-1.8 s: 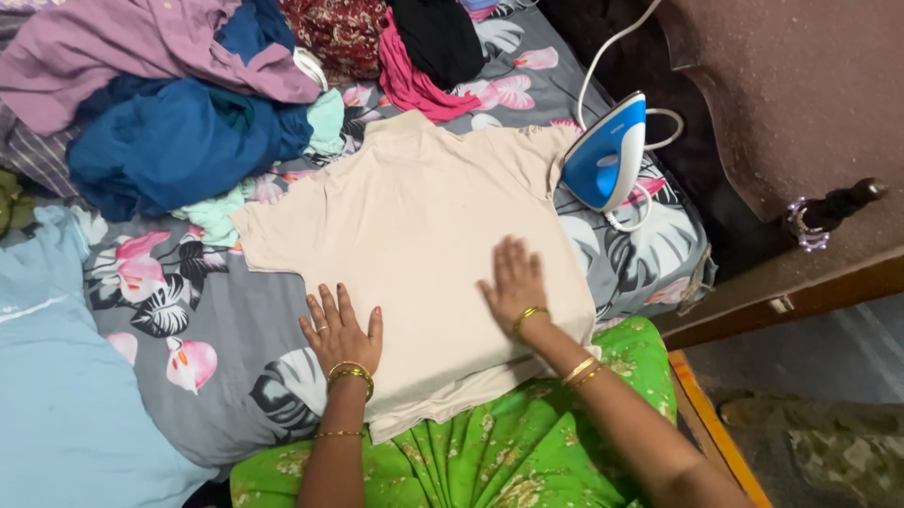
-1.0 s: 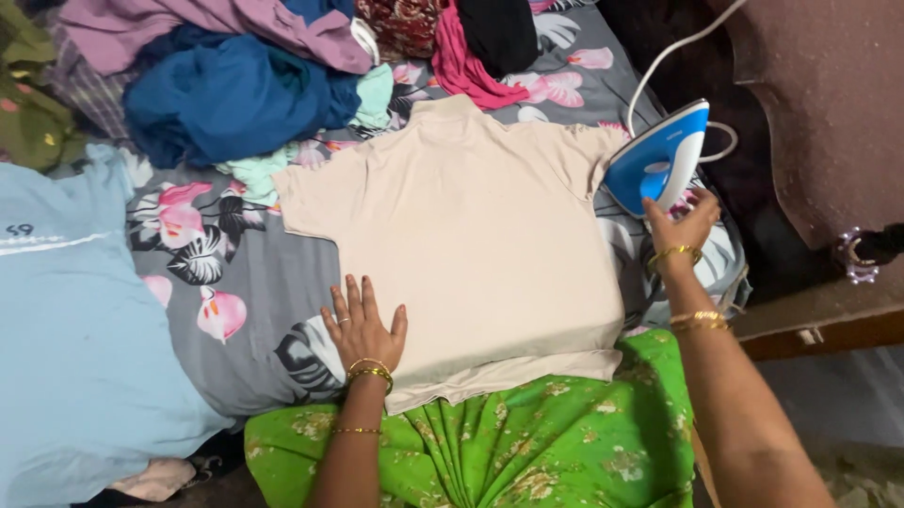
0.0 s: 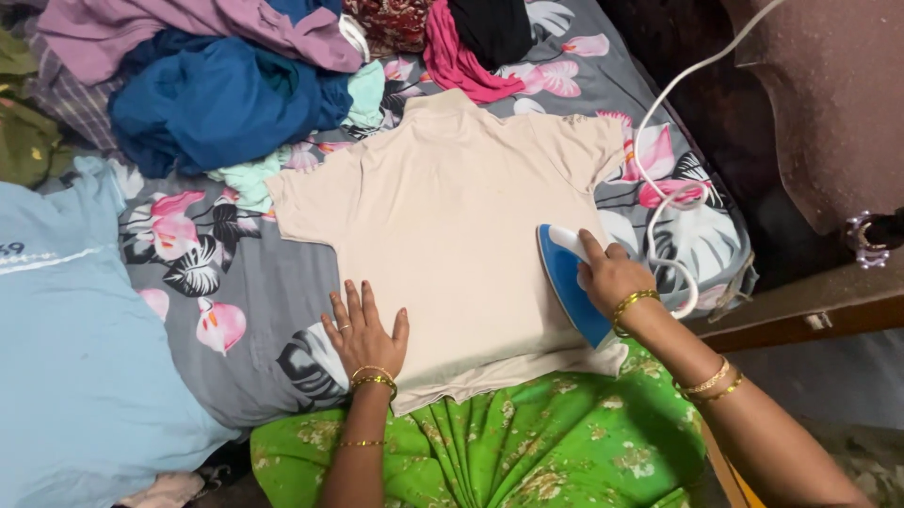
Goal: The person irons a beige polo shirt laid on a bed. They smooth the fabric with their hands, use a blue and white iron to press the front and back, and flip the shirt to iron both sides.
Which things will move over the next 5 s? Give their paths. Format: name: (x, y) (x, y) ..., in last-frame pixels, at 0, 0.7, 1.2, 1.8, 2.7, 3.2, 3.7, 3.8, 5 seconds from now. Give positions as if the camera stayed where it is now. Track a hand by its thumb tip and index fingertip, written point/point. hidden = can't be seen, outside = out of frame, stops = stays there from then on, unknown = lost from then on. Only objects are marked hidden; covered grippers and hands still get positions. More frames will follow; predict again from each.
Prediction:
blue and white iron: (579, 282) (561, 220) (543, 184) (540, 166) (600, 261) (541, 274) (499, 213) (497, 212) (447, 259)
left hand: (401, 311)/(361, 283) (401, 312)/(363, 284) (402, 314)/(363, 285) (400, 314)/(363, 285) (393, 329)/(362, 299) (388, 336)/(361, 307) (386, 339)/(358, 309) (385, 340)/(358, 310) (353, 334)/(337, 339)
right hand: (582, 267)/(586, 233) (568, 194)/(570, 163) (552, 158)/(551, 128) (547, 140)/(545, 107) (598, 240)/(596, 206) (531, 256)/(531, 227) (488, 179)/(502, 165) (485, 179)/(500, 163) (438, 230)/(450, 207)

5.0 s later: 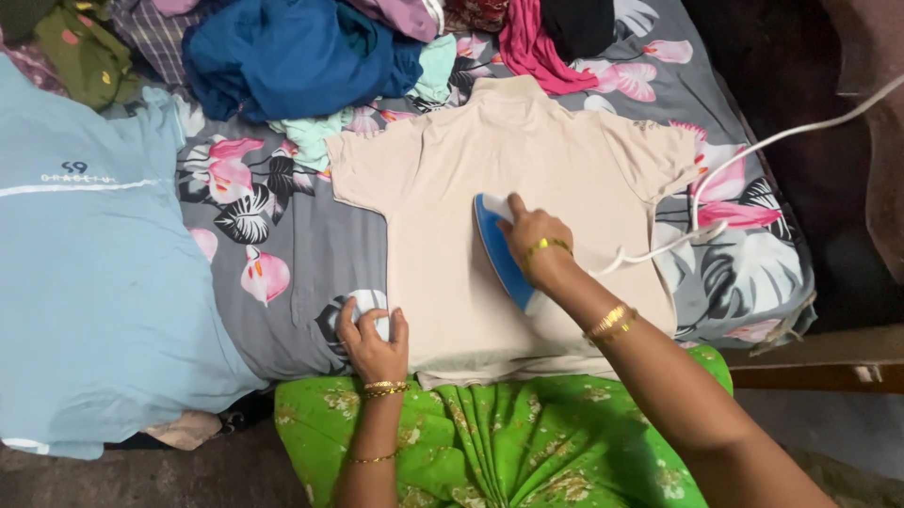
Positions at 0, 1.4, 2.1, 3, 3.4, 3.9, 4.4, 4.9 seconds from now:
blue and white iron: (508, 251) (458, 296) (432, 250) (506, 323) (482, 277) (485, 270) (459, 226) (446, 173)
left hand: (397, 312)/(381, 314) (388, 314)/(380, 323) (389, 318)/(380, 327) (382, 317)/(368, 313) (375, 281)/(357, 272) (366, 177)/(347, 190) (341, 170)/(325, 164) (355, 184)/(348, 171)
right hand: (500, 221)/(514, 199) (446, 281)/(449, 250) (415, 232)/(419, 202) (493, 313)/(491, 276) (472, 255)/(482, 229) (472, 244)/(485, 257) (448, 192)/(470, 209) (431, 134)/(454, 161)

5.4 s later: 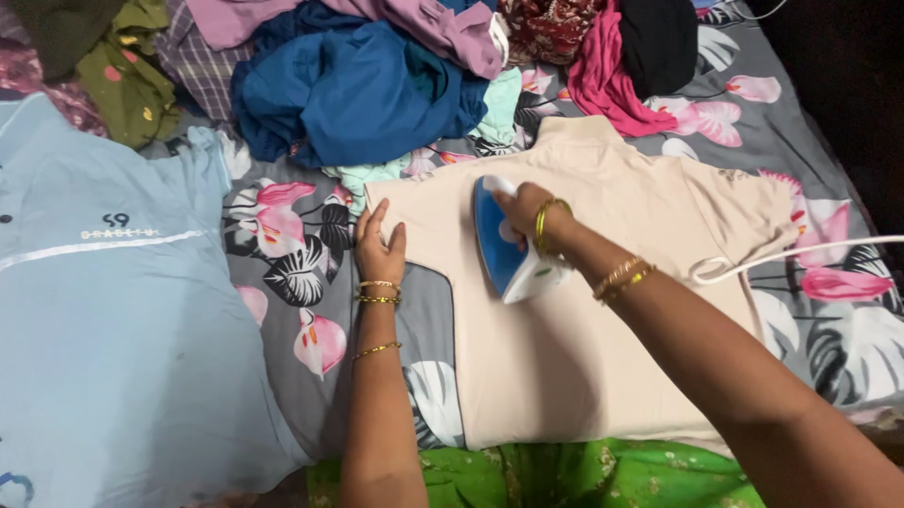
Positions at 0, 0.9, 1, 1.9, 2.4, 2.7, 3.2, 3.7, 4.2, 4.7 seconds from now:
blue and white iron: (507, 237) (488, 213) (484, 229) (451, 242) (491, 314) (535, 381) (618, 345) (559, 230) (537, 185) (598, 241)
left hand: (403, 227)/(386, 201) (400, 229)/(384, 201) (400, 228)/(385, 202) (389, 228)/(383, 203) (390, 227)/(380, 201) (388, 224)/(379, 201) (396, 234)/(353, 211) (538, 286)/(499, 243) (531, 289)/(491, 245) unknown
right hand: (494, 191)/(514, 224) (472, 167)/(495, 197) (468, 183)/(490, 204) (421, 209)/(442, 219) (467, 294)/(481, 294) (520, 377)/(524, 352) (608, 328)/(627, 306) (540, 201)/(566, 189) (521, 157)/(546, 151) (580, 208)/(608, 200)

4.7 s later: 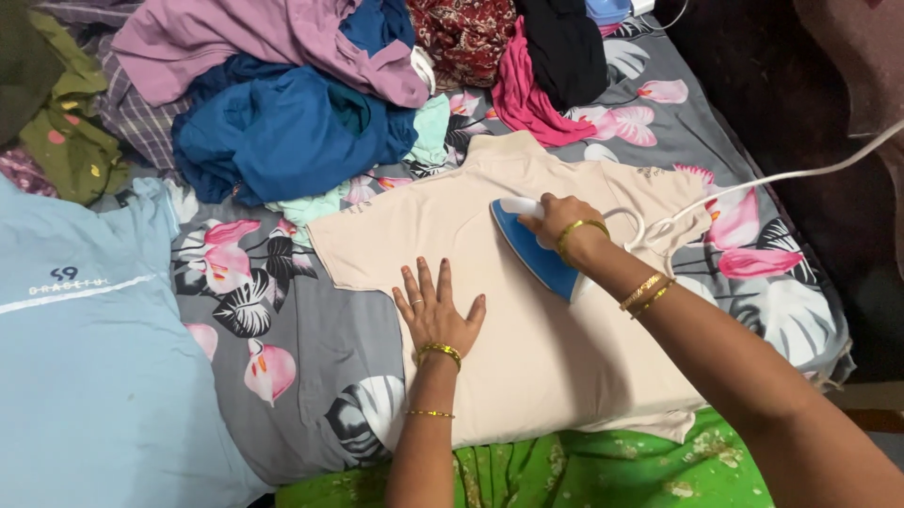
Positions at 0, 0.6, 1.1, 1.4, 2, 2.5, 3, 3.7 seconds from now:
blue and white iron: (540, 247) (515, 206) (578, 257) (574, 227) (583, 224) (607, 228) (606, 210) (646, 286)
right hand: (518, 218)/(545, 208) (499, 173)/(526, 174) (562, 223)/(590, 222) (560, 194)/(589, 195) (570, 189)/(598, 192) (595, 192)/(624, 198) (593, 174)/(619, 180) (652, 281)/(653, 254)

